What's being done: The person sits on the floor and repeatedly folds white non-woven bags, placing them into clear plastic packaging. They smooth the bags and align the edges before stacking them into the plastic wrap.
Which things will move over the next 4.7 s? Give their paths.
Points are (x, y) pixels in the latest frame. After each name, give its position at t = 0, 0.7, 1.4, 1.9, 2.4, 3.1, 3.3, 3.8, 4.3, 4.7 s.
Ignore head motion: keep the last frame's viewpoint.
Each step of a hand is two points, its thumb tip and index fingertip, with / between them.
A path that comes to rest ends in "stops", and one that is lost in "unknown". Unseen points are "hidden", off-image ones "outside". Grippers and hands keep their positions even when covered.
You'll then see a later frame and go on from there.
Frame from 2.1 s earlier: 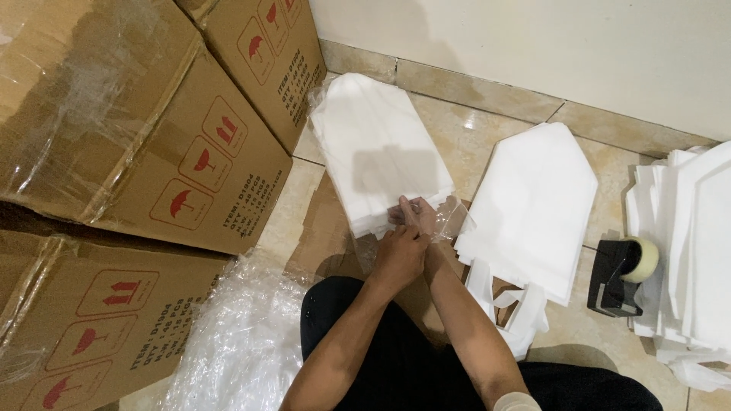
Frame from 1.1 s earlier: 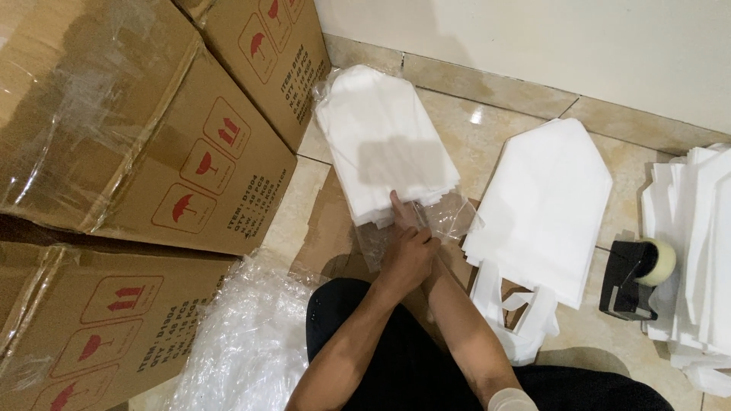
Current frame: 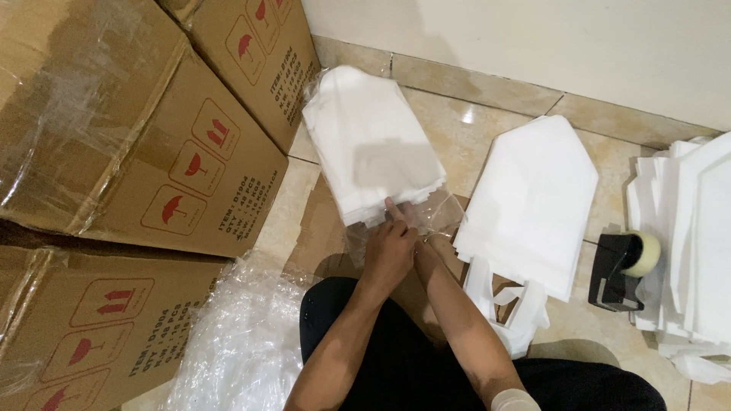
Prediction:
white non-woven bag: (529, 211) (529, 211) (540, 213) (550, 216) (556, 221) (551, 284) (540, 281) (528, 257) (537, 257) (537, 256)
left hand: (412, 242)/(411, 239) (487, 302)/(488, 288) (469, 254)/(464, 250) (488, 250)/(483, 254) (496, 264)/(476, 243) (502, 273)/(489, 259) (482, 274)/(477, 248) (513, 265)/(488, 256) (526, 295)/(493, 262) (521, 311)/(500, 257)
right hand: (384, 199)/(393, 211) (576, 300)/(580, 293) (565, 290)/(575, 285) (581, 295)/(590, 287) (599, 304)/(609, 288) (490, 321)/(495, 292) (556, 331)/(575, 317) (550, 317)/(564, 306) (533, 319)/(546, 306) (539, 317)/(567, 304)

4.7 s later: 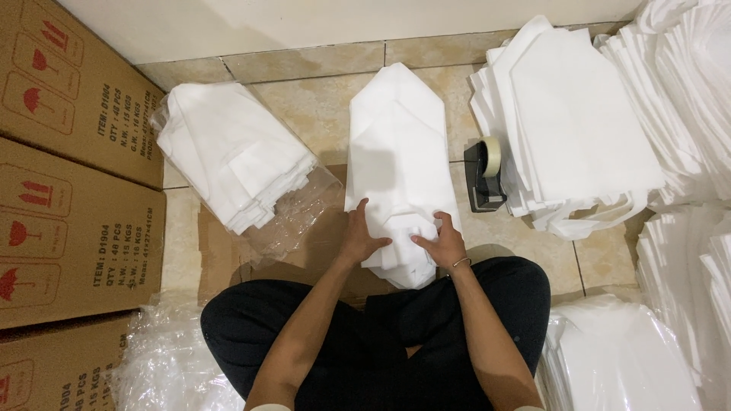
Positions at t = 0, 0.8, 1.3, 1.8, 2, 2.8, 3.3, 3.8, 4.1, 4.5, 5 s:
white non-woven bag: (399, 187) (400, 186) (379, 184) (381, 168) (385, 158) (348, 269) (314, 261) (319, 253) (314, 250) (305, 242) (285, 221)
left hand: (393, 238)/(366, 200) (386, 232)/(374, 201) (388, 228)/(383, 209) (401, 225)/(393, 201) (386, 239)/(386, 217) (264, 224)/(267, 193) (257, 225)/(264, 194) (257, 224)/(258, 194) (255, 220)/(255, 193) (266, 221)/(257, 200) (261, 221)/(264, 204)
right hand: (414, 237)/(437, 216) (421, 234)/(457, 199) (377, 265)/(396, 218) (407, 236)/(406, 212) (414, 232)/(414, 212) (426, 330)/(409, 315) (407, 320)/(380, 300) (394, 306)/(388, 286) (392, 308)/(384, 290) (378, 299)/(370, 282) (342, 276)/(332, 260)

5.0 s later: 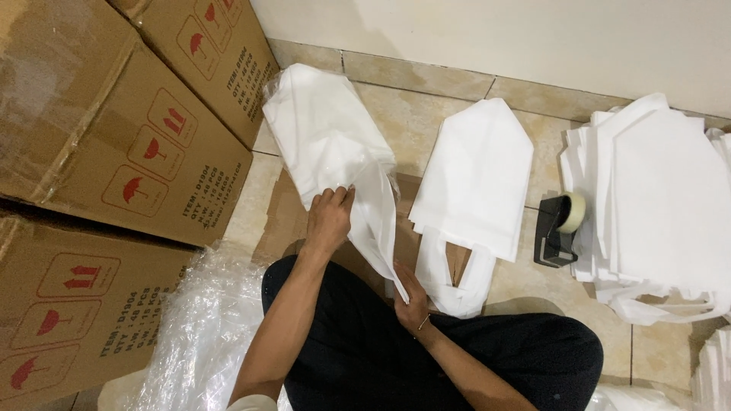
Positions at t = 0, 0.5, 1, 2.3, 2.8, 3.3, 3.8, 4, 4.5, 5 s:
white non-woven bag: (370, 211) (369, 211) (378, 225) (356, 185) (339, 153) (335, 143) stops
left hand: (345, 205)/(352, 190) (343, 204)/(355, 185) (336, 210)/(358, 187) (376, 192)/(389, 184) (376, 195)/(386, 181) (375, 193)/(383, 183) (366, 183)/(344, 171) (363, 195)/(354, 187) (391, 217)/(398, 201) (434, 229)/(418, 207)
right hand: (398, 280)/(394, 262) (419, 277)/(413, 261) (410, 275)/(409, 267) (394, 216)/(394, 217) (367, 191)/(366, 191) (358, 210)/(359, 208) (335, 210)/(337, 206) (339, 211)/(340, 206) (484, 259)/(483, 248) (509, 248)/(518, 246)

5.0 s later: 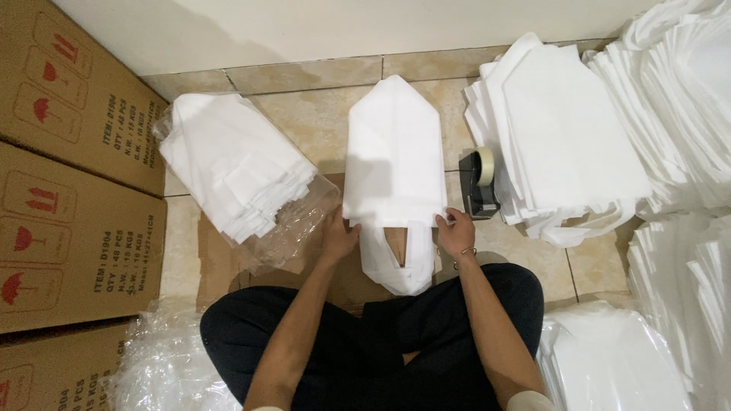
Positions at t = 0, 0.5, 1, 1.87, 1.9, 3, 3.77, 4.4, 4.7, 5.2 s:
white non-woven bag: (394, 160) (394, 161) (395, 162) (395, 173) (395, 173) (404, 167) (397, 167) (398, 178) (398, 177) (393, 168)
left hand: (361, 222)/(342, 205) (353, 217)/(348, 213) (351, 210)/(348, 213) (391, 220)/(392, 220) (394, 222)/(395, 222) (379, 226)/(366, 218) (369, 220)/(350, 225) (378, 231)/(356, 216) (372, 229)/(355, 217) (396, 249)/(393, 227)
right hand: (439, 217)/(449, 212) (436, 218)/(443, 218) (445, 211)/(451, 203) (409, 239)/(420, 199) (413, 238)/(420, 199) (400, 232)/(403, 229) (429, 219)/(449, 213) (416, 236)/(435, 216) (411, 231)/(426, 220) (386, 237)/(404, 218)

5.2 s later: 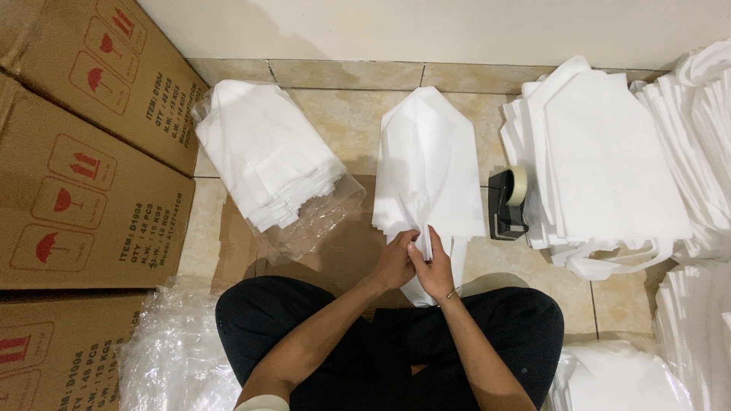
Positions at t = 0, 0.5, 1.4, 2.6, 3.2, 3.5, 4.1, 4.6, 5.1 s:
clear plastic packaging bag: (276, 167) (276, 167) (265, 164) stops
white non-woven bag: (424, 176) (422, 186) (385, 283) (331, 249) (324, 228) (322, 237) (331, 242) stops
left hand: (417, 257)/(416, 235) (386, 265)/(389, 243) (273, 227)/(286, 191) (280, 226)/(282, 200) (281, 219)/(288, 206) (279, 223)/(285, 205) (279, 225)/(295, 196) (287, 233)/(301, 206) (293, 226)/(303, 201)
right hand: (411, 243)/(430, 227) (437, 241)/(443, 222) (458, 367)/(443, 345) (396, 317)/(379, 302) (371, 291)/(362, 273) (374, 284)/(387, 260) (388, 279)/(381, 277) (373, 289)/(380, 275) (375, 283)/(379, 276)

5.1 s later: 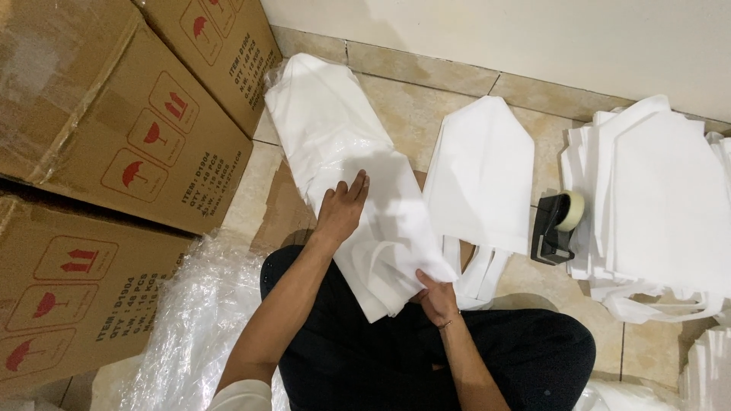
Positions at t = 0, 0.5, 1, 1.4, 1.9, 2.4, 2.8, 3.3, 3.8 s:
white non-woven bag: (383, 228) (385, 228) (388, 231) (382, 225) (380, 222) (369, 221) (370, 216) (359, 196) (353, 182)
left hand: (351, 204)/(366, 182) (358, 197)/(372, 181) (354, 202)/(366, 190) (353, 200)/(367, 184) (358, 204)/(373, 193) (328, 214)/(333, 184) (305, 211)/(298, 195) (320, 219)/(320, 202) (353, 197)/(353, 192)
right hand: (416, 276)/(419, 271) (417, 277)/(417, 270) (415, 270)/(415, 259) (414, 274)/(412, 265) (428, 272)/(418, 265) (404, 264)/(401, 255) (410, 266)/(401, 259) (390, 242)/(390, 237) (377, 223)/(389, 218)

